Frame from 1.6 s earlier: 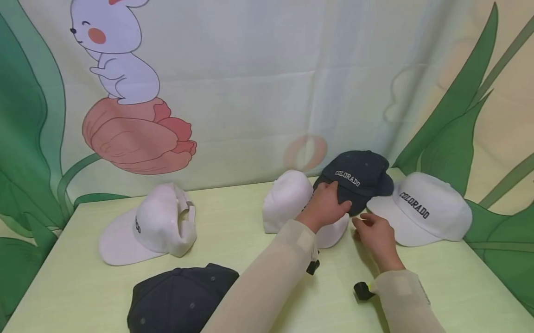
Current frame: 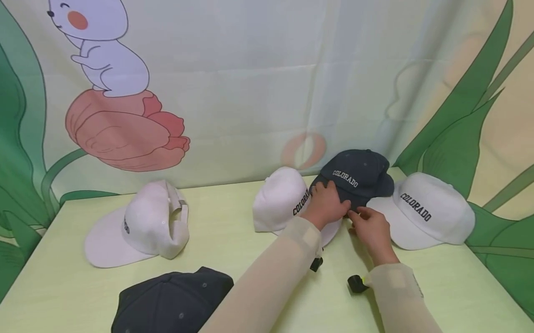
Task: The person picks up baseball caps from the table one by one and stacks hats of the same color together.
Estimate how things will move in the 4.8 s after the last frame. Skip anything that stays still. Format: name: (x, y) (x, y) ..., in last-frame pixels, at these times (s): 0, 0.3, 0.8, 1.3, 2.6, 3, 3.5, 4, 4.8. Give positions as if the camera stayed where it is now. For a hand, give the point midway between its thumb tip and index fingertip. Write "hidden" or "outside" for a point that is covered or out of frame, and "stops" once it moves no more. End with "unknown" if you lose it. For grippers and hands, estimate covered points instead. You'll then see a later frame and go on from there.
navy COLORADO baseball cap: (352, 179) (353, 177) (351, 177) (352, 177) (357, 169) (359, 164) (356, 160) (346, 160) (320, 165)
left hand: (325, 188) (323, 186) (320, 185) (320, 188) (310, 176) (307, 169) (306, 171) (295, 175) (269, 180)
right hand: (338, 204) (338, 203) (339, 201) (340, 199) (351, 194) (354, 191) (353, 188) (346, 187) (325, 190)

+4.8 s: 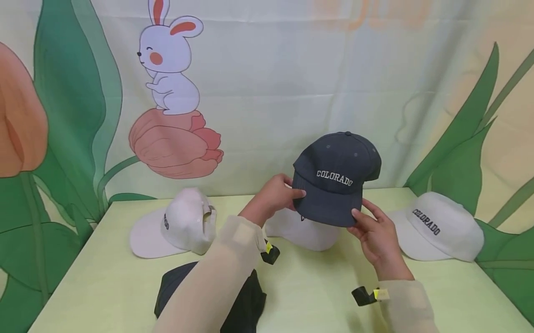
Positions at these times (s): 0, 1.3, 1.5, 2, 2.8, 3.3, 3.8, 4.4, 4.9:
navy COLORADO baseball cap: (335, 177) (287, 185) (280, 188) (265, 196) (244, 210) (233, 227) (227, 245) (214, 271) (210, 280)
left hand: (291, 187) (247, 201) (240, 204) (224, 212) (202, 225) (193, 236) (187, 253) (176, 282) (171, 297)
right hand: (340, 199) (302, 205) (296, 208) (283, 215) (266, 228) (260, 240) (256, 254) (247, 276) (244, 290)

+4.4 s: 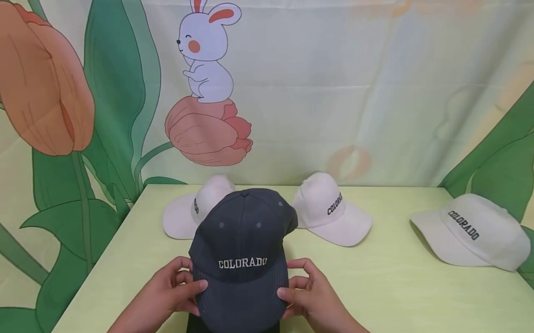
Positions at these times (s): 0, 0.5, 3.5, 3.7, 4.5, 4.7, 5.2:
navy COLORADO baseball cap: (242, 257) (238, 266) (235, 286) stops
left hand: (206, 264) (202, 278) unknown
right hand: (273, 265) (270, 278) (271, 313) (271, 313) (274, 307) (274, 293) (274, 245)

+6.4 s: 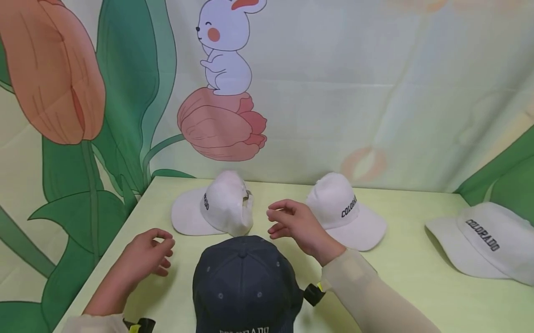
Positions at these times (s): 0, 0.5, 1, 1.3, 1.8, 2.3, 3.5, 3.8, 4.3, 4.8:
white COLORADO baseball cap: (216, 206) (216, 206) (216, 206) (216, 206) (216, 206) (216, 206) (215, 205) (216, 201) (218, 196) (225, 187)
left hand: (178, 231) (178, 220) (179, 213) (179, 211) (180, 206) (179, 201) (182, 199) (181, 195) (182, 190) (189, 189)
right hand: (263, 206) (255, 200) (251, 198) (248, 197) (245, 195) (243, 194) (236, 180) (236, 180) (239, 177) (247, 166)

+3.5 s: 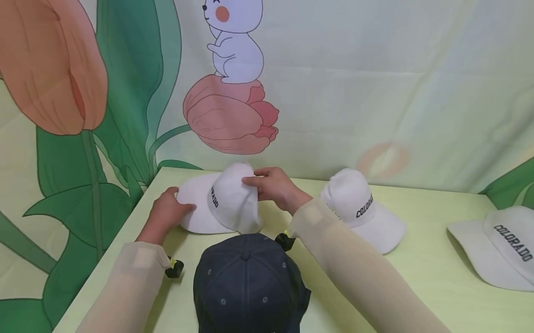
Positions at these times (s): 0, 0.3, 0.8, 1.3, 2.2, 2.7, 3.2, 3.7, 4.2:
white COLORADO baseball cap: (222, 201) (222, 197) (224, 192) (233, 184) (261, 188) (288, 197) (326, 219) (355, 251) (388, 287)
left hand: (188, 193) (187, 189) (188, 184) (195, 184) (211, 174) (226, 170) (255, 200) (277, 235) (300, 262)
right hand: (244, 175) (244, 175) (247, 173) (257, 161) (287, 157) (310, 153) (336, 158) (351, 176) (374, 206)

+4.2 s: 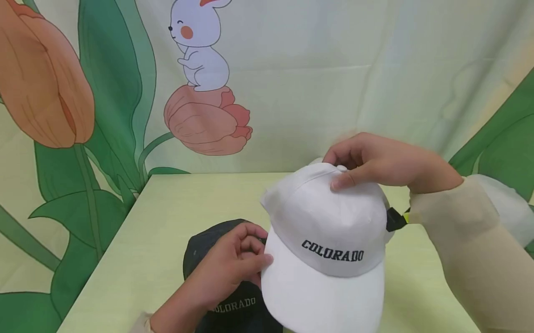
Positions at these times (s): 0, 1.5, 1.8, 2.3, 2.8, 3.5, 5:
white COLORADO baseball cap: (327, 248) (339, 285) (335, 286) (337, 291) (339, 293) (341, 292) (347, 290)
left hand: (265, 239) (289, 288) (287, 288) (290, 299) (291, 315) (295, 313) (300, 201)
right hand: (317, 184) (332, 237) (335, 238) (331, 243) (329, 246) (326, 245) (348, 206)

